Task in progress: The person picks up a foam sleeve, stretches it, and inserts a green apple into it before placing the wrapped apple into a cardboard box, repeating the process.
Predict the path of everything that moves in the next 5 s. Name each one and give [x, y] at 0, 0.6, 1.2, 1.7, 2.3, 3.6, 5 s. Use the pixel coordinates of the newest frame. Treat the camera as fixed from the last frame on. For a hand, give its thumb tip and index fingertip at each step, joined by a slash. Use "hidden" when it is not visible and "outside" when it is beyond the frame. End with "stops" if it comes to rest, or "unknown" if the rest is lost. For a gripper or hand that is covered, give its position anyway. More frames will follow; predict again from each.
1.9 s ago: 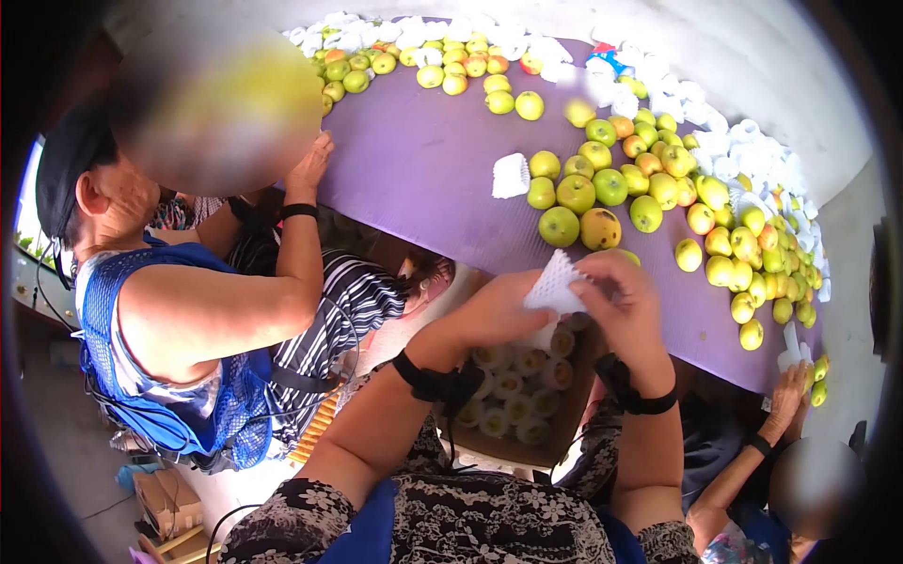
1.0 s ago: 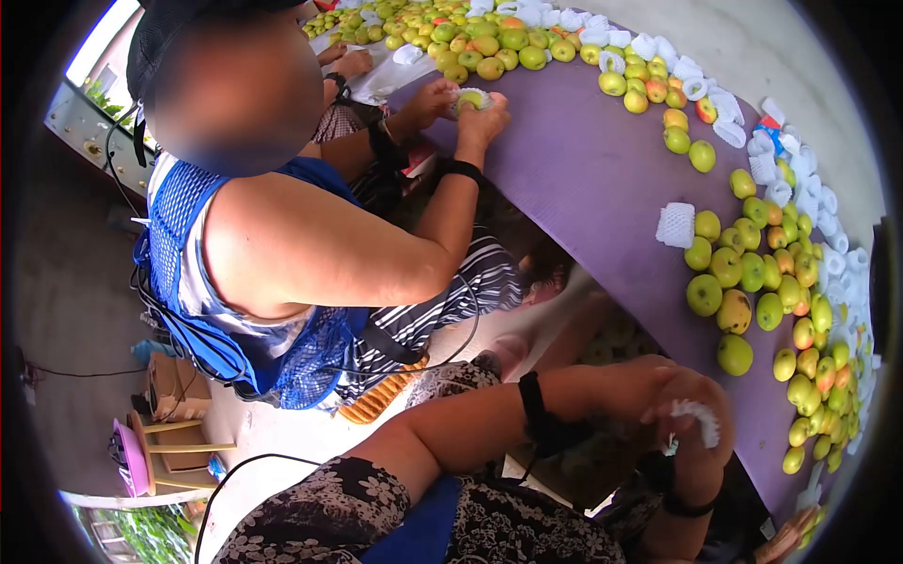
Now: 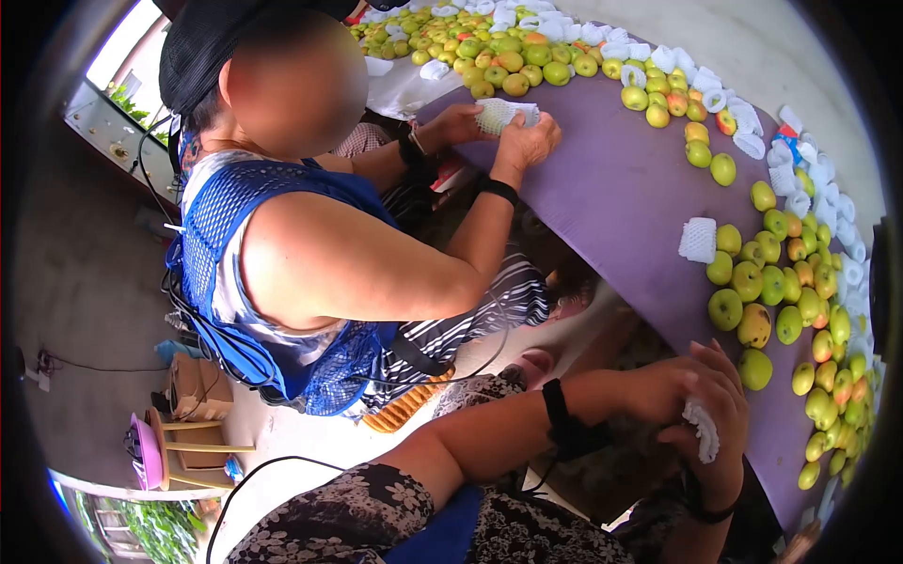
white foam net sleeve: [701, 429] [716, 431] [747, 409] [740, 368] [728, 338] [679, 290] [675, 313]
green apple: [725, 309] [725, 309] [725, 309] [725, 309] hidden [714, 330] hidden
left hand: [687, 432]/[719, 403] [703, 442]/[717, 432] [704, 435]/[708, 420] [698, 413]/[717, 395] [693, 345]/[717, 330] [670, 278]/[662, 268] [695, 382]/[696, 372]
right hand: [673, 415]/[685, 389] [686, 432]/[694, 411] [797, 387]/[778, 378] [750, 364]/[746, 347] [755, 361]/[755, 351] [710, 359]/[737, 306] [682, 382]/[696, 350]

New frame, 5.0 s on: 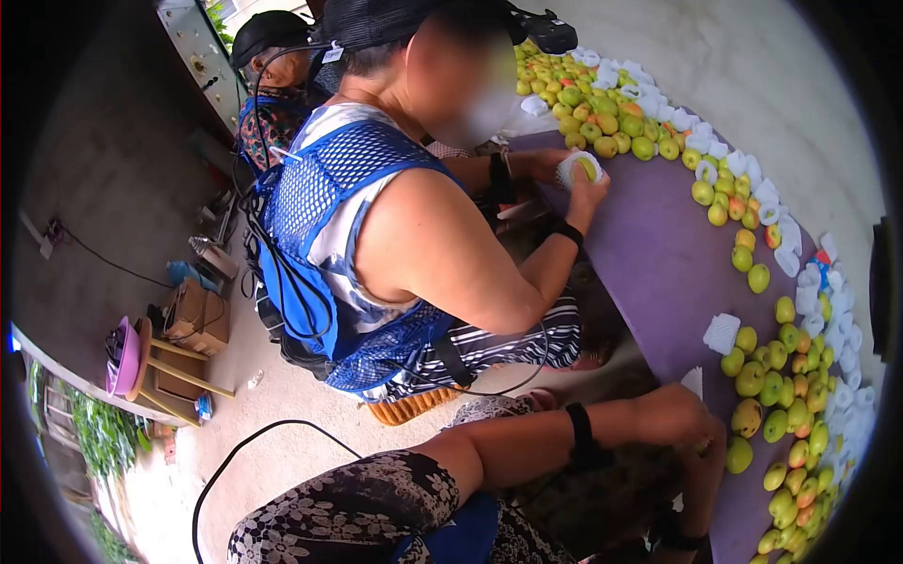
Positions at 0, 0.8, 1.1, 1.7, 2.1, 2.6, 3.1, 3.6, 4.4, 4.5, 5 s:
white foam net sleeve: [693, 384] [682, 394] [731, 403] [744, 402] [738, 407] [737, 413] [718, 398] [717, 404] [712, 404] [709, 405] [717, 401]
green apple: hidden [691, 448] [730, 437] [743, 427] [728, 431] [734, 430] [712, 417] [711, 422] [706, 429] [702, 431] [712, 421]
left hand: [694, 444]/[696, 436] [697, 439]/[692, 430] [706, 450]/[725, 417] [711, 439]/[725, 426] [714, 434]/[730, 422] [716, 410]/[722, 383] [702, 376]/[727, 404] [709, 390]/[725, 412] [718, 418]/[727, 412] [715, 422]/[723, 416] [716, 418]/[726, 392]
right hand: [682, 443]/[699, 420] [668, 454]/[723, 409] [718, 444]/[744, 415] [727, 442]/[763, 416] [706, 441]/[753, 415] [711, 445]/[756, 418] [720, 439]/[731, 429] [725, 442]/[733, 435] [706, 447]/[729, 424] [704, 449]/[723, 426] [708, 442]/[737, 417]

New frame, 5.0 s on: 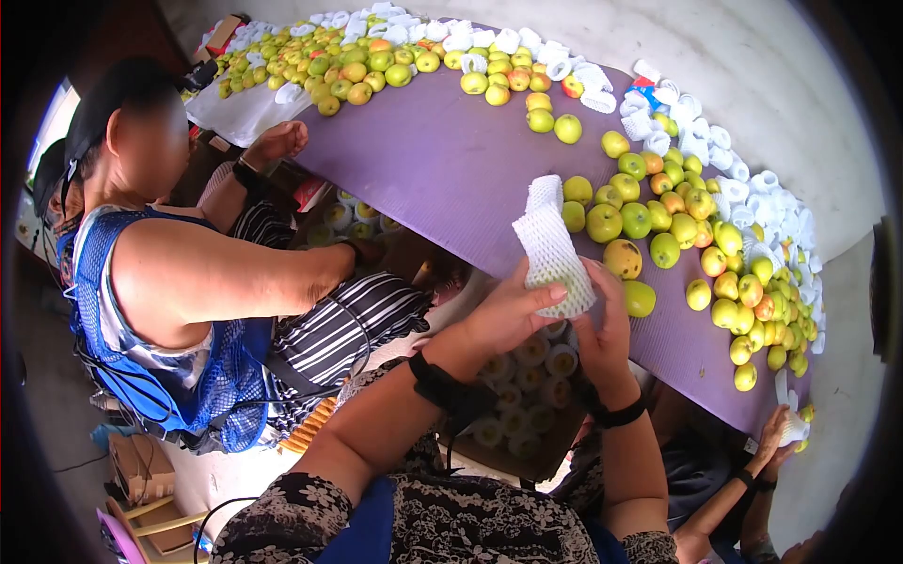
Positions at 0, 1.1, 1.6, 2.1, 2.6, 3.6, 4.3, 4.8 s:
white foam net sleeve: [553, 265] [594, 277] [581, 294] [577, 303] [580, 301] [587, 318] [564, 303] [560, 408]
green apple: [562, 288] [594, 297] [576, 318] [564, 308] [566, 303] [593, 318] [573, 296] [579, 402]
left hand: [559, 283]/[565, 250] [557, 291]/[576, 288] [579, 338]/[584, 289] [570, 333]/[572, 274] [558, 324]/[567, 266] [584, 346]/[582, 271] [576, 342]/[559, 253] [552, 463]/[556, 337]
right hand: [574, 310]/[588, 269] [584, 325]/[624, 287] [571, 339]/[612, 311] [637, 314]/[629, 301] [627, 311]/[620, 299] [588, 352]/[610, 285] [597, 339]/[618, 303] [601, 471]/[602, 474]

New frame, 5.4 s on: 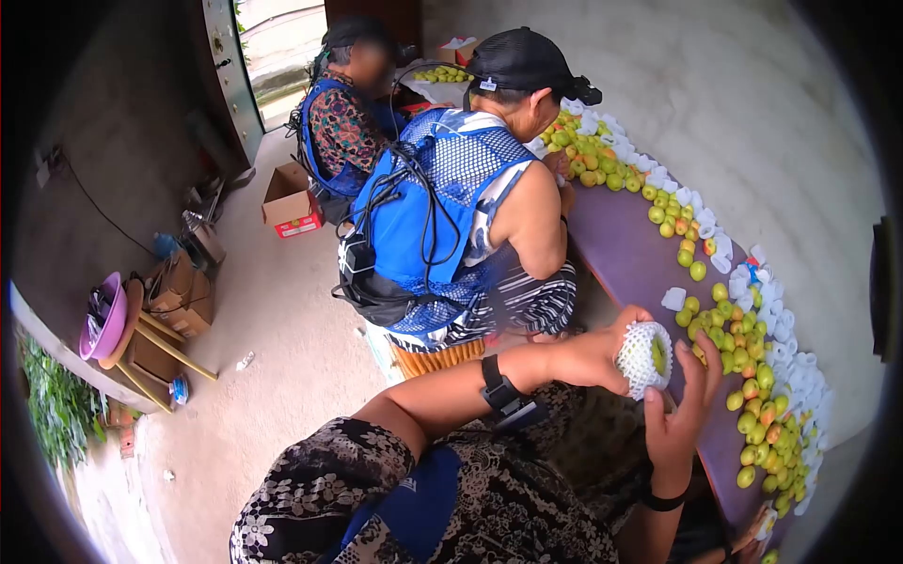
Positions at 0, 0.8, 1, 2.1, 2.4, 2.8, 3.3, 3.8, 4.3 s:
white foam net sleeve: [643, 358] [617, 378] [614, 382] [647, 371] [644, 375] [649, 380] [593, 423] stops
green apple: [653, 357] [618, 378] [614, 382] [650, 375] [645, 378] [652, 381] [594, 423] stops
left hand: [628, 395]/[654, 322] [529, 383]/[551, 362] [446, 424]/[454, 423] [652, 388]/[668, 353] [641, 389]/[646, 341] [606, 396]/[632, 344] [537, 383]/[569, 366] [540, 369]/[566, 354] [549, 369]/[574, 356]
right hand: [658, 384]/[681, 349] [615, 388]/[630, 353] [612, 392]/[625, 357] [629, 393]/[670, 342] [656, 393]/[683, 364] [662, 376]/[656, 366] [599, 418]/[598, 430] stops

